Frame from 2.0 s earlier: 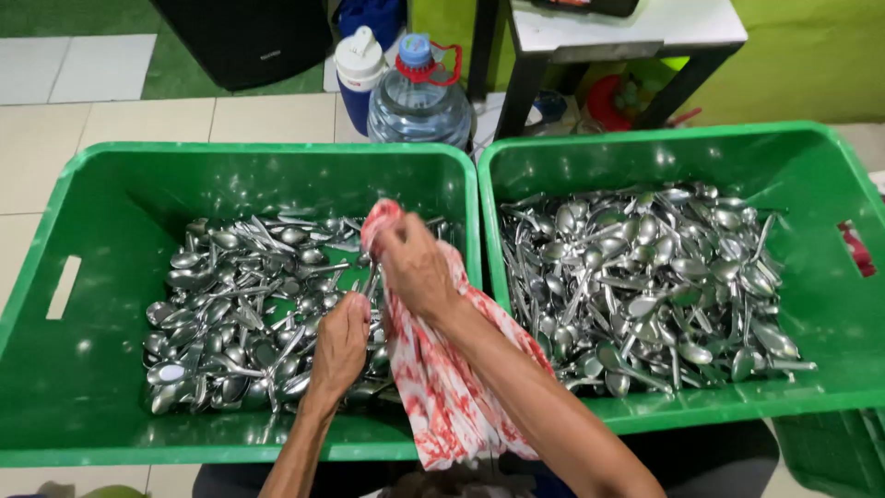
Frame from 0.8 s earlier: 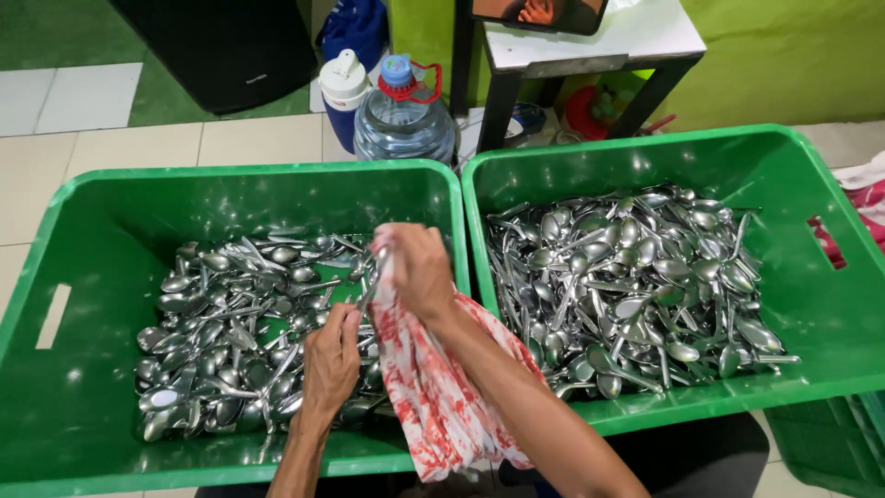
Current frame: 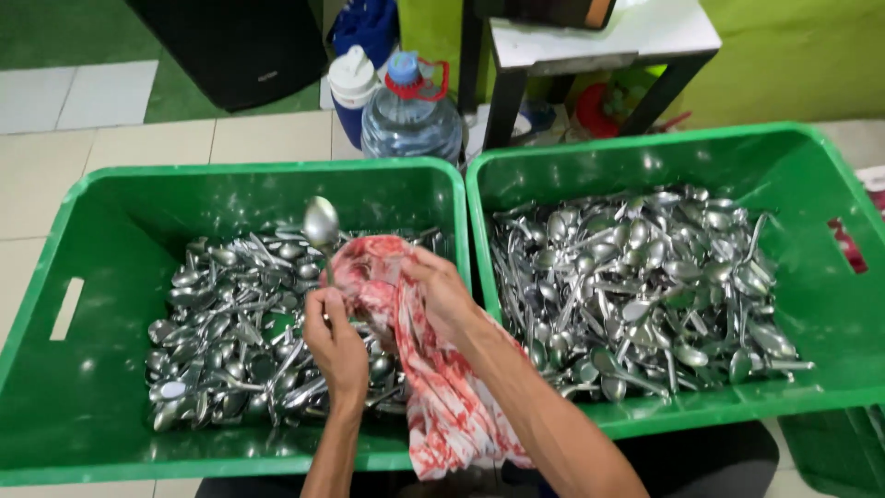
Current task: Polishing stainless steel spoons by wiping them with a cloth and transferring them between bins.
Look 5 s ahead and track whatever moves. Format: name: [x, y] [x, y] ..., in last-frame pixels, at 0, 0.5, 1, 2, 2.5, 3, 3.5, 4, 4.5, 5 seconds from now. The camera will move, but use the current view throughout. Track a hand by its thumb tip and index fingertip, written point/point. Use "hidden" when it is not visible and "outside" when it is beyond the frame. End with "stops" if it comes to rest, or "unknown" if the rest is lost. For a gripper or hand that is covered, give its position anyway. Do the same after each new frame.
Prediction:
red and white patterned cloth: [431, 353] [437, 334] [410, 346] [428, 343] [413, 379] [425, 400] [432, 374] [433, 419] [427, 407] [432, 422]
stainless steel spoon: [326, 249] [333, 252] [358, 216] [404, 226] [345, 278] [330, 297] [364, 296] [321, 302] [337, 307] [342, 301]
left hand: [328, 294]/[344, 304] [327, 286]/[348, 309] [356, 300]/[366, 295] [429, 341]/[416, 319] [327, 244]/[367, 241] [296, 256]/[337, 261] [350, 251]/[372, 242] [282, 266]/[305, 266] [298, 252]/[329, 241] [316, 255]/[343, 243]
right hand: [397, 261]/[393, 243] [445, 225]/[420, 209] [438, 256]/[419, 245] [406, 237]/[390, 240] [356, 297]/[352, 311] [354, 322]/[363, 346] [393, 264]/[383, 260] [365, 355]/[364, 351] [378, 324]/[381, 340] [358, 336]/[351, 326]

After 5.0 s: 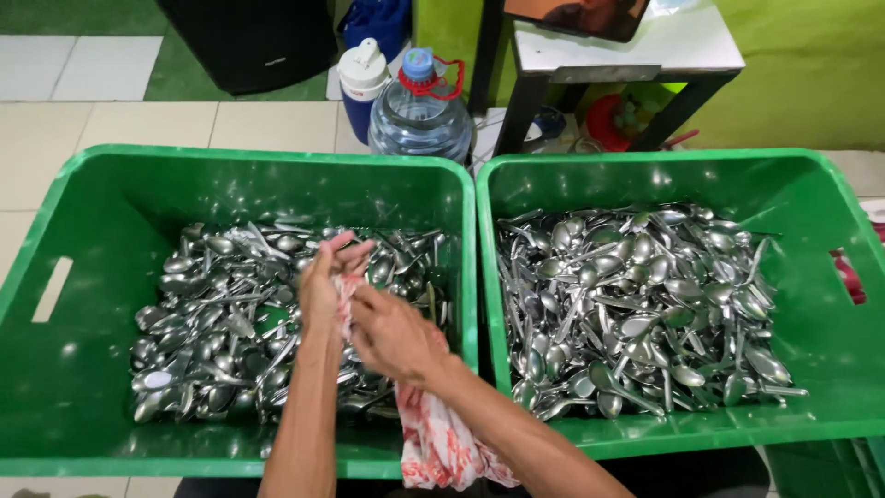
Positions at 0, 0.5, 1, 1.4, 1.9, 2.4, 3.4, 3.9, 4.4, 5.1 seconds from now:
red and white patterned cloth: [429, 422] [422, 426] [418, 386] [424, 396] [424, 407] [429, 423] [397, 369] [429, 392] [518, 370] [545, 358]
stainless steel spoon: [343, 293] [337, 285] [374, 275] [375, 345] [389, 330] [340, 288] [312, 288] hidden hidden hidden
left hand: [320, 245]/[348, 235] [281, 233]/[309, 241] [361, 257]/[383, 247] [366, 251]/[398, 239] [385, 252]/[384, 223] [307, 250]/[330, 235] [312, 271]/[325, 265] [398, 353]/[420, 356] [471, 307]/[466, 301] [509, 435]/[505, 395]
right hand: [357, 330]/[351, 320] [355, 344]/[363, 340] [395, 276]/[399, 291] [384, 276]/[393, 295] [399, 281]/[397, 260] [358, 332]/[353, 314] [374, 290]/[361, 285] [443, 331]/[423, 324] [538, 289]/[520, 253] [565, 247]/[553, 221]

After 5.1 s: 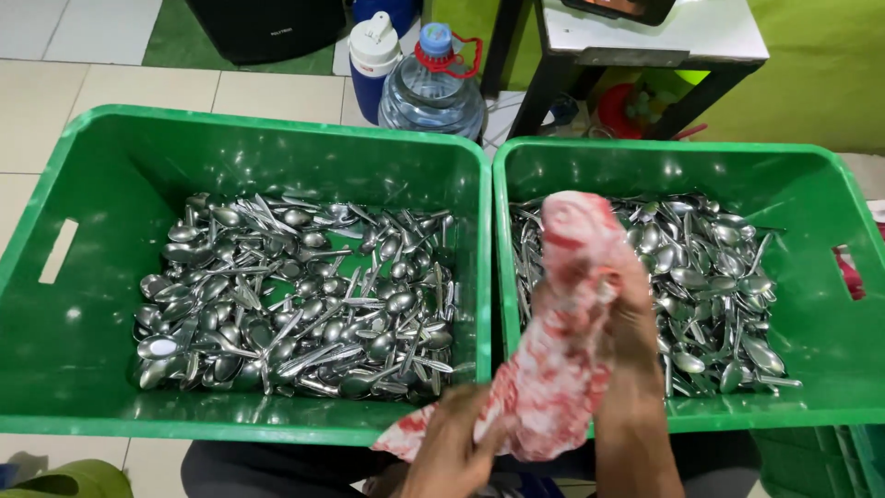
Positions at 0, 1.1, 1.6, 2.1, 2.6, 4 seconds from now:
red and white patterned cloth: [556, 346] [458, 350] [457, 347] [466, 379] [463, 365] [458, 368]
stainless steel spoon: hidden hidden [308, 258] [368, 263] [376, 250] [366, 254]
left hand: [516, 420]/[511, 382] [357, 330]/[354, 324] [343, 274]/[342, 272] [361, 277]/[372, 286] [359, 273]/[369, 289] [356, 278]/[366, 272]
right hand: [582, 236]/[570, 209] [435, 242]/[434, 220] [428, 239]/[428, 220] [384, 263]/[363, 239] [424, 235]/[415, 221] [397, 248]/[400, 233]

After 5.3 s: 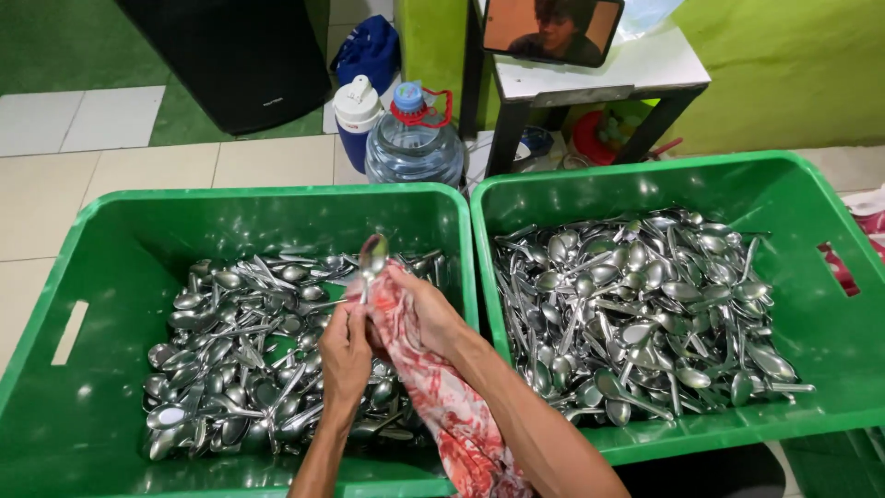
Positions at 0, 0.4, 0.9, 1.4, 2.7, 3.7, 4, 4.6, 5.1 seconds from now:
red and white patterned cloth: [436, 387] [437, 392] [452, 394] [431, 389] [446, 413] [455, 449] [447, 459] [463, 433] [459, 459]
stainless steel spoon: [369, 274] [398, 270] [415, 254] [373, 288] [365, 305] [360, 345] [354, 343] [380, 385] [406, 405]
left hand: [359, 312]/[375, 319] [388, 319]/[394, 316] [446, 363]/[419, 333] [370, 266]/[394, 284] [366, 293]/[389, 290] [320, 297]/[344, 294] [313, 294]/[340, 284] [360, 279]/[389, 267] [366, 308]/[392, 288]
right hand: [397, 277]/[379, 289] [398, 274]/[390, 270] [415, 260]/[410, 274] [375, 304]/[369, 298] [374, 318]/[370, 330] [383, 376]/[401, 396] [379, 392]/[397, 409] [389, 325]/[385, 303] [392, 343]/[382, 335]

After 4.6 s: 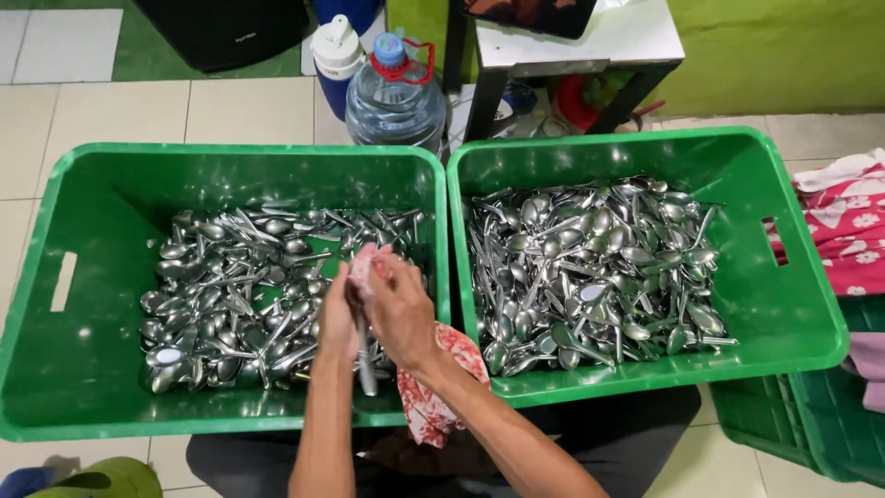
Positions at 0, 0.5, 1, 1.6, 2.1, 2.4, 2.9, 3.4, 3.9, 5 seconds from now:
red and white patterned cloth: [433, 385] [429, 404] [419, 363] [428, 388] [435, 387] [435, 406] [407, 392] [423, 377] [421, 389] [444, 434]
stainless steel spoon: [364, 346] [386, 361] [372, 348] hidden hidden hidden [362, 321] [380, 324] [400, 327] [368, 315]
left hand: [344, 256]/[370, 243] [350, 280]/[373, 261] [345, 272]/[376, 262] [374, 280]/[367, 248] [341, 286]/[342, 255] [327, 278]/[312, 254] [321, 253]/[323, 235] [373, 266]/[384, 245] [386, 268]/[412, 266] [367, 308]/[393, 308]
right hand: [371, 296]/[366, 277] [373, 310]/[365, 303] [425, 295]/[417, 299] [394, 299]/[383, 309] [378, 311]/[363, 286] [385, 327]/[366, 303] [411, 360]/[401, 358] [430, 317]/[418, 334] [406, 338]/[404, 351] [454, 431]/[463, 437]

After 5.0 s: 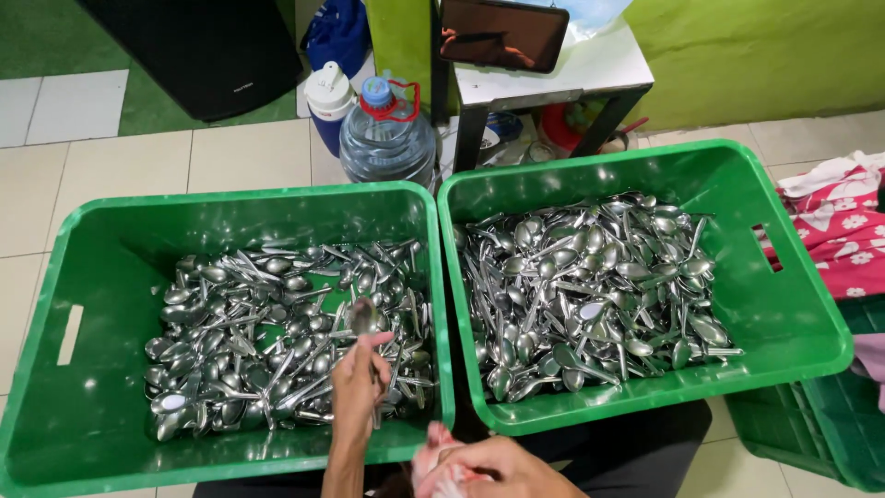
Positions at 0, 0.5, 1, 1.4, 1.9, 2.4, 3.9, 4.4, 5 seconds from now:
red and white patterned cloth: [442, 468] [418, 435] [416, 411] [421, 392] [420, 428] [421, 432] [443, 412] [475, 436] [432, 421]
stainless steel spoon: [366, 346] [393, 344] [373, 357] [377, 355] [364, 360] [365, 405] [319, 447] hidden hidden
left hand: [365, 339]/[391, 337] [389, 372]/[396, 393] [375, 379]/[384, 365] [378, 389]/[375, 363] [371, 355]/[371, 333] [330, 336]/[358, 334] [355, 348]/[373, 351] [415, 410]/[402, 413] [417, 408]/[394, 410]
right hand: [452, 465]/[463, 470] [399, 353]/[397, 347] [419, 329]/[416, 326] [434, 315]/[426, 316] [399, 365]/[391, 361] [409, 379]/[407, 370] unknown

